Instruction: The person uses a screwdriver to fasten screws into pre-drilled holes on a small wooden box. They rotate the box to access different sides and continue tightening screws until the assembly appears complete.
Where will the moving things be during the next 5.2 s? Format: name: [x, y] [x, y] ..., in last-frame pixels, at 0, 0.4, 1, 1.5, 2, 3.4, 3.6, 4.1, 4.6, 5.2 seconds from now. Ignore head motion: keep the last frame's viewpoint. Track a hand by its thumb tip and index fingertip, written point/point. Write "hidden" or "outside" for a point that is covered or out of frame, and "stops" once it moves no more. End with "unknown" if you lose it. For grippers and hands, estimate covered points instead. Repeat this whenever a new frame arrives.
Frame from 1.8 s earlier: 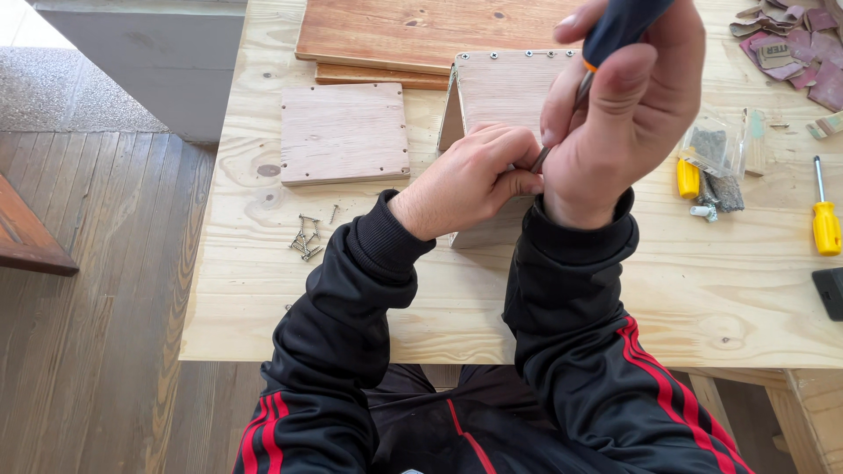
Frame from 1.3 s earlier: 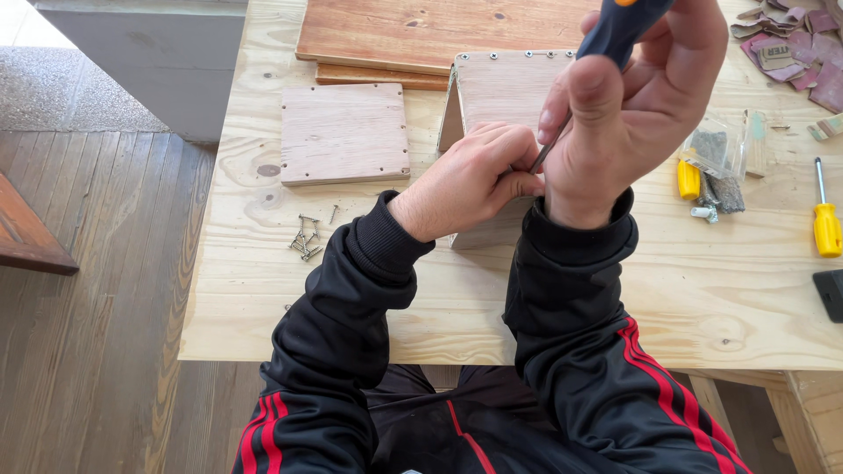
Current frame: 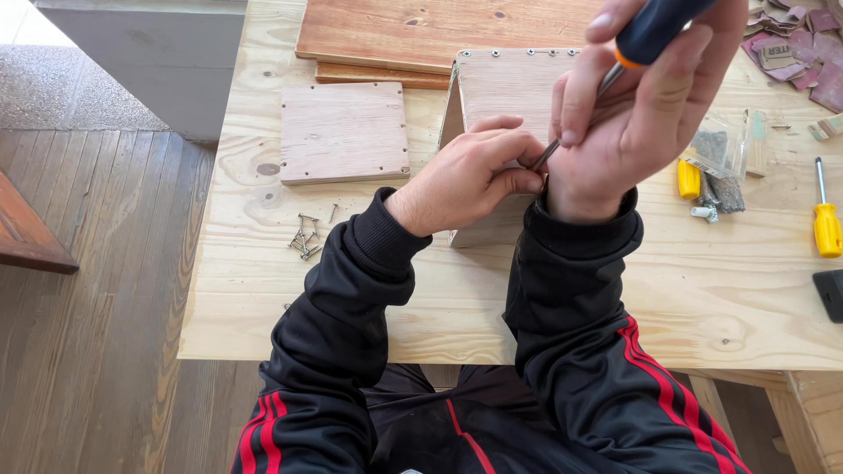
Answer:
screwdriver with dark blue and orange handle: [627, 61] [609, 58] [620, 55] [627, 60] [621, 70] [634, 53] [626, 47] [643, 48] [635, 54] [654, 49]
left hand: [544, 177]/[534, 171] [544, 176]/[516, 172] [541, 172]/[528, 175] [551, 179]/[521, 173] [554, 181]/[518, 172] [555, 182]/[529, 168] [543, 175]/[538, 170] [551, 174]/[528, 168] [550, 175]/[521, 171] [550, 178]/[539, 170]
right hand: [699, 43]/outside [651, 47]/outside [620, 42]/outside [699, 47]/outside [678, 63]/outside [710, 39]/outside [654, 50]/outside [708, 37]/outside [702, 49]/outside [723, 41]/outside

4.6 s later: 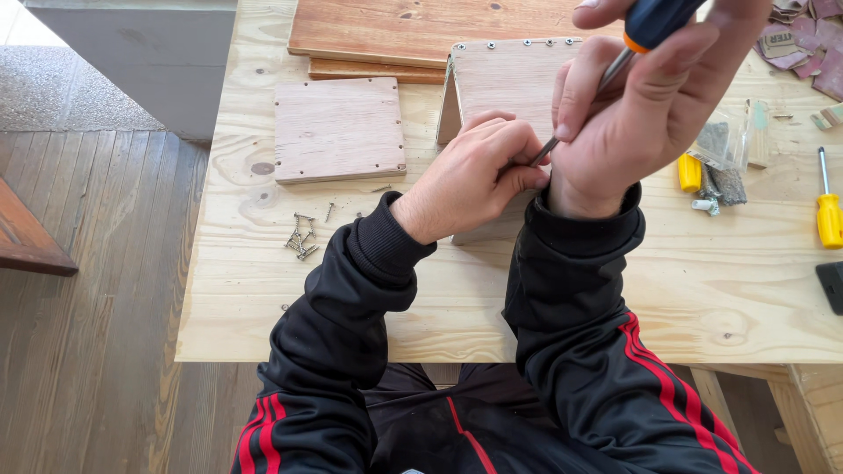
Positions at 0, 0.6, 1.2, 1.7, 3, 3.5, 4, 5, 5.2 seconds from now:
screwdriver with dark blue and orange handle: [635, 43] [655, 38] [647, 27] [661, 21] [668, 22] [641, 22] [654, 26] [651, 37] [649, 21]
left hand: [548, 170]/[518, 166] [548, 173]/[537, 164] [551, 170]/[520, 165] [545, 167]/[531, 167] [547, 173]/[566, 152] [546, 172]/[530, 172] stops
right hand: [705, 37]/outside [728, 28]/outside [692, 26]/outside [706, 12]/outside [723, 10]/outside [674, 3]/outside [721, 19]/[627, 78] [726, 27]/[632, 108] [697, 17]/outside

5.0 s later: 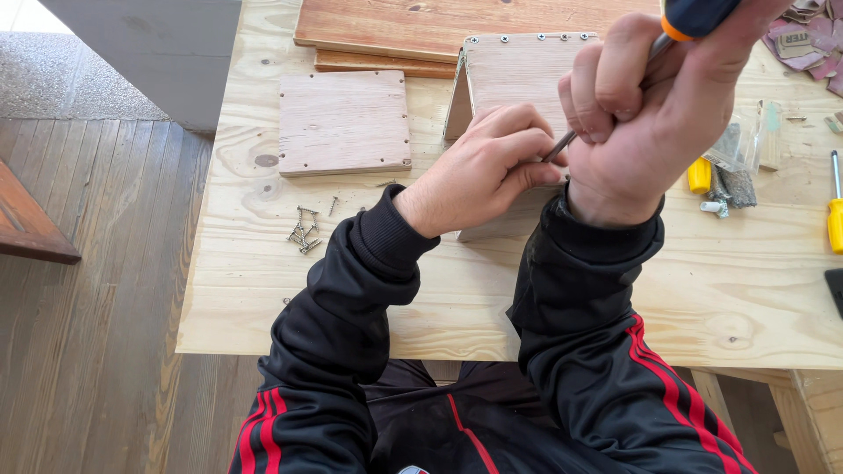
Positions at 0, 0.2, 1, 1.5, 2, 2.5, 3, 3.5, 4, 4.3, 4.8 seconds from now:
screwdriver with dark blue and orange handle: [673, 32] [672, 14] [660, 15] [657, 16] [675, 26] [659, 23] [658, 18] [663, 22] [668, 23] [638, 62] [695, 35]
right hand: [754, 21]/[648, 105] [724, 10]/outside [721, 4]/outside [710, 7]/outside [737, 11]/outside [716, 13]/outside [700, 10]/outside outside/[665, 19] outside/[664, 5] outside [674, 3]/[682, 2]

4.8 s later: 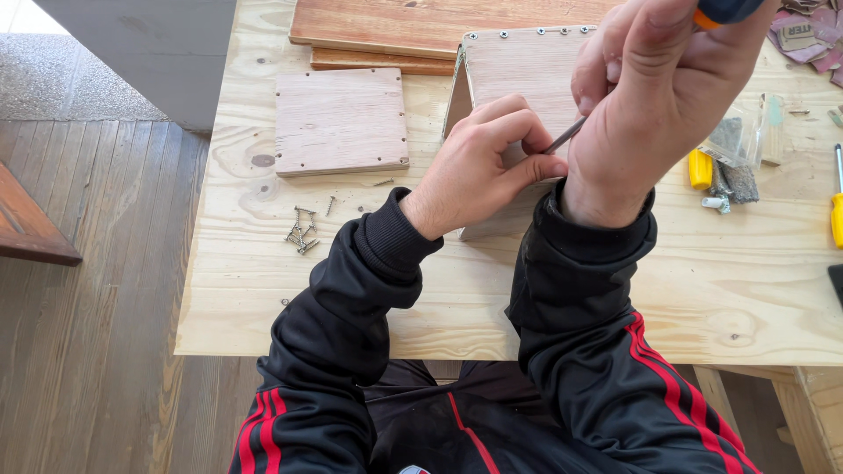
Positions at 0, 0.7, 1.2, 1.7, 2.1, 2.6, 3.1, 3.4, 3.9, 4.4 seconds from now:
screwdriver with dark blue and orange handle: [692, 29] [648, 18] [622, 40] [629, 30] [633, 31] [631, 36] [661, 28] [669, 41] [593, 29] [623, 29]
small metal screw: hidden hidden hidden [545, 160] [545, 161] [549, 164] [550, 165] [524, 164] hidden hidden
left hand: [569, 164]/[537, 158] [566, 158]/[530, 161] [570, 157]/[528, 160] [570, 165]/[532, 160] [573, 168]/[531, 162] [570, 170]/[534, 162] [569, 177]/[536, 167] [541, 172]/[504, 168] [385, 155]/[376, 161] [368, 174]/[361, 171]
right hand: outside outside outside outside outside outside/[647, 4] outside outside/[684, 32] [616, 12]/[616, 30] outside/[636, 12]

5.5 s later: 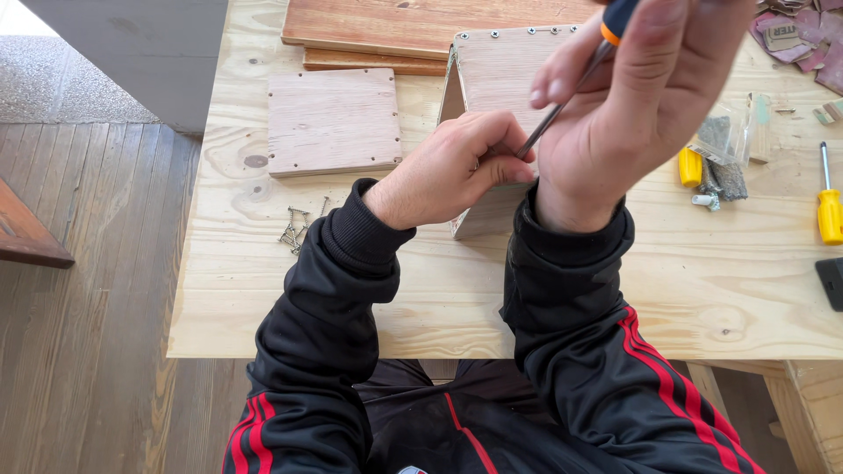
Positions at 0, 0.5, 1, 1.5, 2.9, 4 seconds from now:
screwdriver with dark blue and orange handle: [609, 39] [619, 37] [608, 48] [580, 35] [631, 61] [594, 52]
left hand: [532, 170]/[512, 161] [529, 170]/[524, 168] [525, 172]/[532, 162] [524, 156]/[533, 157] [539, 163]/[540, 149] [549, 174]/[511, 143]
right hand: [665, 3]/outside outside outside outside outside outside

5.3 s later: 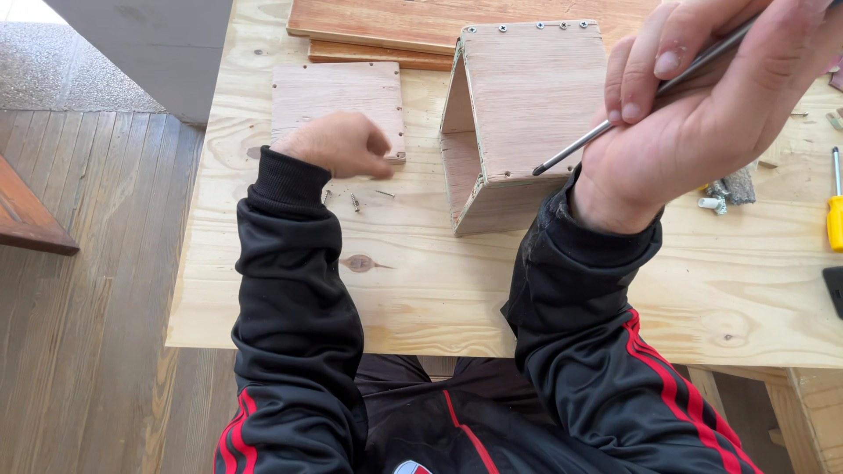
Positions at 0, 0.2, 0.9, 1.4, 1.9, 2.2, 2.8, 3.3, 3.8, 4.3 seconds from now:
screwdriver with dark blue and orange handle: [711, 53] [711, 54] [783, 42] [831, 95] outside outside outside [838, 84] [835, 69] [798, 73]
small plywood box: [522, 121] [522, 121] [560, 131] [614, 242] [605, 221] hidden [669, 183] [652, 174] [639, 170] [635, 175]
left hand: [391, 165]/[371, 162] [434, 95]/[416, 49] [474, 105]/[443, 104] [493, 166]/[447, 112] [506, 190]/[482, 138] [503, 171]/[455, 142] [647, 180]/[638, 169] [644, 183]/[625, 179] [640, 180]/[620, 178] [649, 188]/[610, 179]
right hand: [808, 5]/[734, 17] [809, 2]/[741, 9] outside outside outside outside outside outside/[833, 35] outside outside

